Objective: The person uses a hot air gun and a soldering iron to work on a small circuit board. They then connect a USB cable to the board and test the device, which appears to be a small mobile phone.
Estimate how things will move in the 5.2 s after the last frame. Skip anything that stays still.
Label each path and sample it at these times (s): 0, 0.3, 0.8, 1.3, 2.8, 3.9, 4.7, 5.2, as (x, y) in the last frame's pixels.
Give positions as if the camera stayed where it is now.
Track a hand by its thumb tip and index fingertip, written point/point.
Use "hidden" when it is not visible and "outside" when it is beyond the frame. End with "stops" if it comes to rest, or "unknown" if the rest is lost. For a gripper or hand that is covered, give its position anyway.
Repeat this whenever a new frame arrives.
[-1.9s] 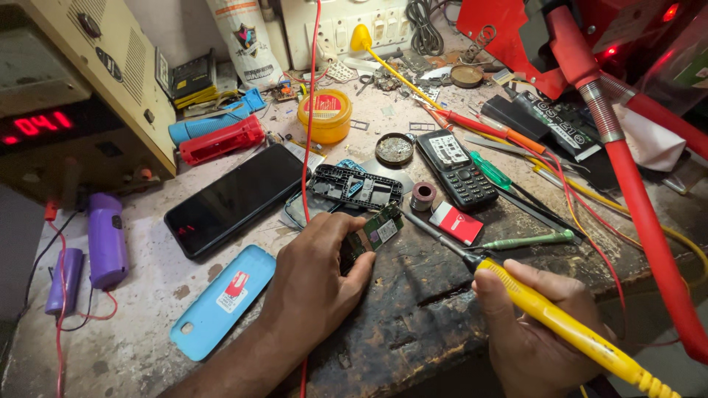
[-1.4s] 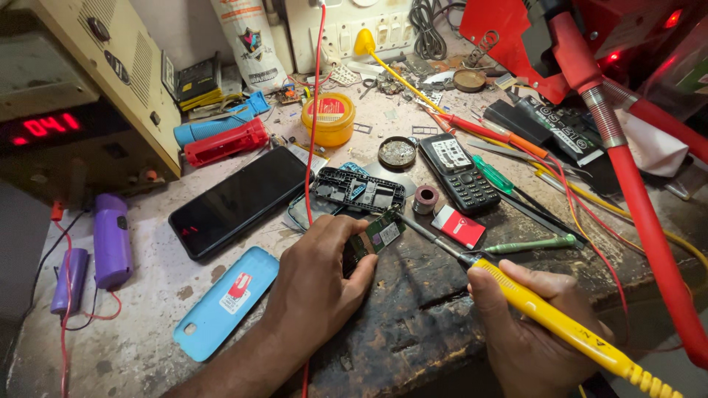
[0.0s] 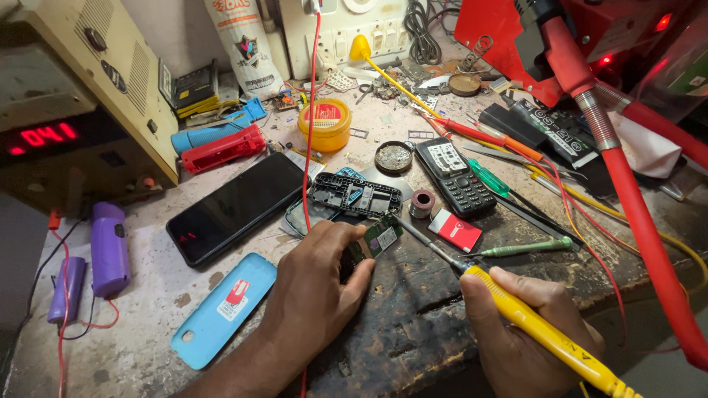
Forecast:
yellow soldering iron: (515, 312) (516, 310) (518, 311) (514, 308) (521, 304) (531, 302) (533, 300) (537, 299)

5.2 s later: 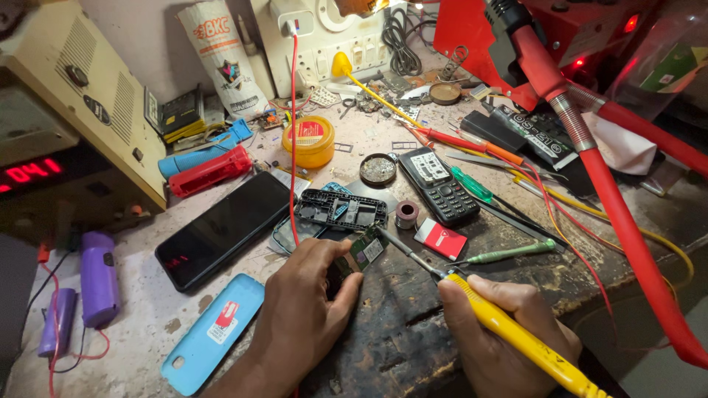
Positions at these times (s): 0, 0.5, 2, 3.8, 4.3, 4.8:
yellow soldering iron: (492, 317) (555, 311) (500, 27) (479, 54) stops
green phone circuit board with screen: (362, 252) (362, 254) (358, 276) (337, 267) (345, 282) (337, 275)
left hand: (358, 279)/(346, 242) (357, 281)/(345, 242) (360, 279)/(347, 264) (337, 284)/(343, 236) (345, 301)/(357, 250) (331, 284)/(340, 238)
right hand: (450, 288)/(477, 286) (529, 292)/(557, 284) (467, 45)/(488, 26) unknown

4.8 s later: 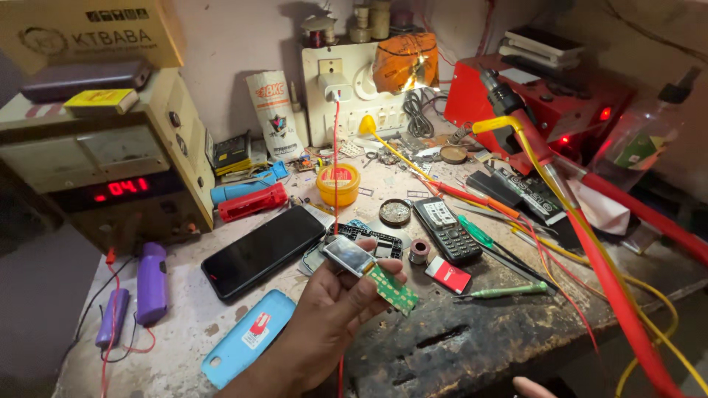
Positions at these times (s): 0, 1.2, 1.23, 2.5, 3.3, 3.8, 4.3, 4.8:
green phone circuit board with screen: (373, 273) (372, 270) (371, 268) (375, 275) (376, 276) (375, 277) (395, 264) (401, 250)
red USB cable with white plug: (341, 374) (345, 366) (344, 366) (346, 354) (343, 359) (339, 369) (330, 393) (340, 373)
red and white phone battery: (449, 275) (449, 275) (449, 275) (449, 275) (444, 271) (454, 263) (455, 248) (416, 260)
left hand: (371, 276)/(375, 248) (367, 273)/(375, 251) (368, 275)/(376, 251) (373, 281)/(381, 241) (381, 280)/(370, 248) (381, 274)/(361, 253) (407, 261)/(387, 257) (394, 251)/(398, 240)

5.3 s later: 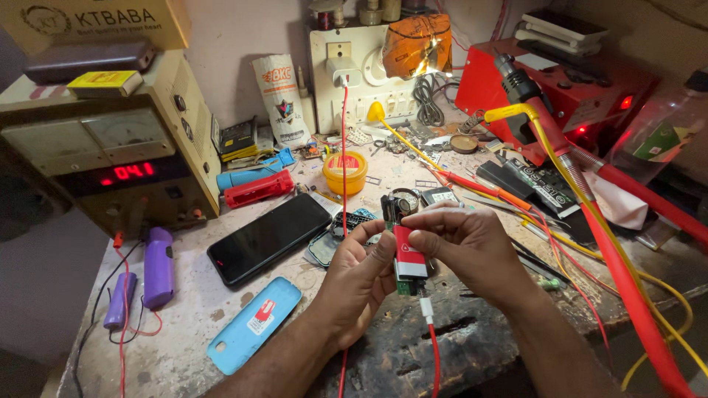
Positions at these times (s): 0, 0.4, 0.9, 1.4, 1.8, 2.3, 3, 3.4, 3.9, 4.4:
green phone circuit board with screen: (397, 241) (397, 240) (397, 240) (388, 235) (411, 245) (409, 255) (409, 255) (409, 254) (412, 255) (419, 250)
red USB cable with white plug: (344, 367) (344, 367) (345, 363) (335, 369) (430, 350) (428, 356) (427, 354) (428, 353) (430, 350) (445, 347)
red and white phone battery: (410, 252) (408, 251) (407, 256) (406, 266) hidden hidden hidden hidden hidden (410, 276)
left hand: (384, 233)/(391, 223) (381, 231)/(389, 224) (390, 233)/(379, 221) (398, 240)/(369, 226) (412, 256)/(406, 237) (411, 259)/(410, 255) (411, 259)/(412, 253) (412, 258)/(411, 255) (415, 259)/(414, 253) (402, 241)/(415, 241)
right hand: (413, 239)/(405, 226) (413, 239)/(404, 228) (411, 246)/(404, 229) (394, 281)/(393, 244) (419, 253)/(408, 242) (421, 267)/(407, 256) (423, 260)/(403, 252) (427, 261)/(420, 251) (429, 261)/(421, 243) (437, 255)/(441, 244)

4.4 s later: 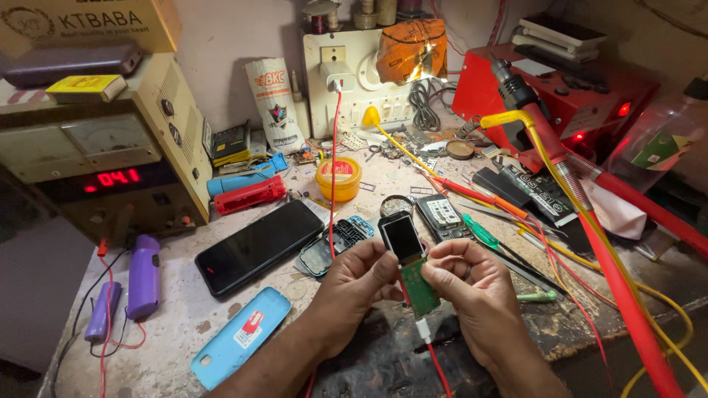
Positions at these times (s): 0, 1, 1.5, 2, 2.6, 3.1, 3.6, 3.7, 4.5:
green phone circuit board with screen: (412, 264) (398, 255) (388, 248) (390, 246) (393, 246) (394, 245) (389, 244) (387, 241) (393, 246)
red USB cable with white plug: (438, 367) (438, 360) (438, 354) (438, 352) (435, 354) (446, 363) (434, 353) (433, 349) (416, 336)
red and white phone battery: (403, 291) (395, 280) (390, 271) (392, 270) (386, 251) hidden hidden hidden hidden
light green screwdriver: (531, 297) (531, 297) (531, 297) (531, 297) (531, 297) (531, 297) (511, 298) (533, 287) (494, 239)
left hand: (394, 256)/(408, 255) (388, 253)/(383, 251) (380, 243)/(377, 243) (384, 244)/(378, 241) (396, 260)/(381, 241) (396, 258)/(384, 241) (389, 253)/(381, 236) stops
right hand: (431, 269)/(435, 258) (418, 286)/(415, 265) (410, 297)/(403, 265) (410, 290)/(413, 258) (409, 291)/(415, 253) (409, 292)/(417, 254) (529, 307)/(529, 293) (545, 300)/(548, 286) (507, 245)/(513, 237)

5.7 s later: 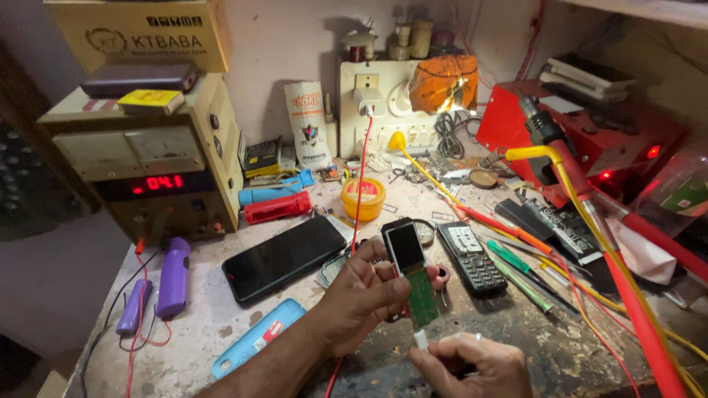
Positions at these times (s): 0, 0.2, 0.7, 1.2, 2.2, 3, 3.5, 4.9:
red USB cable with white plug: (335, 374) (337, 374) (335, 371) (333, 377) (327, 390) (328, 392) (329, 391) (335, 375)
red and white phone battery: hidden hidden (402, 309) (402, 296) (403, 271) (399, 268) (403, 267) (404, 275)
left hand: (406, 281)/(409, 250) (408, 284)/(410, 252) (403, 283)/(406, 255) (405, 287)/(406, 258) (413, 285)/(398, 263) (411, 275)/(396, 262) (416, 283)/(400, 262) (416, 292)/(408, 262)
right hand: (417, 350)/(430, 345) (416, 355)/(428, 349) (412, 356)/(426, 350) (416, 357)/(423, 346) (422, 342)/(427, 337) (424, 336)/(426, 335) (422, 337)/(428, 333) (414, 348)/(423, 339)

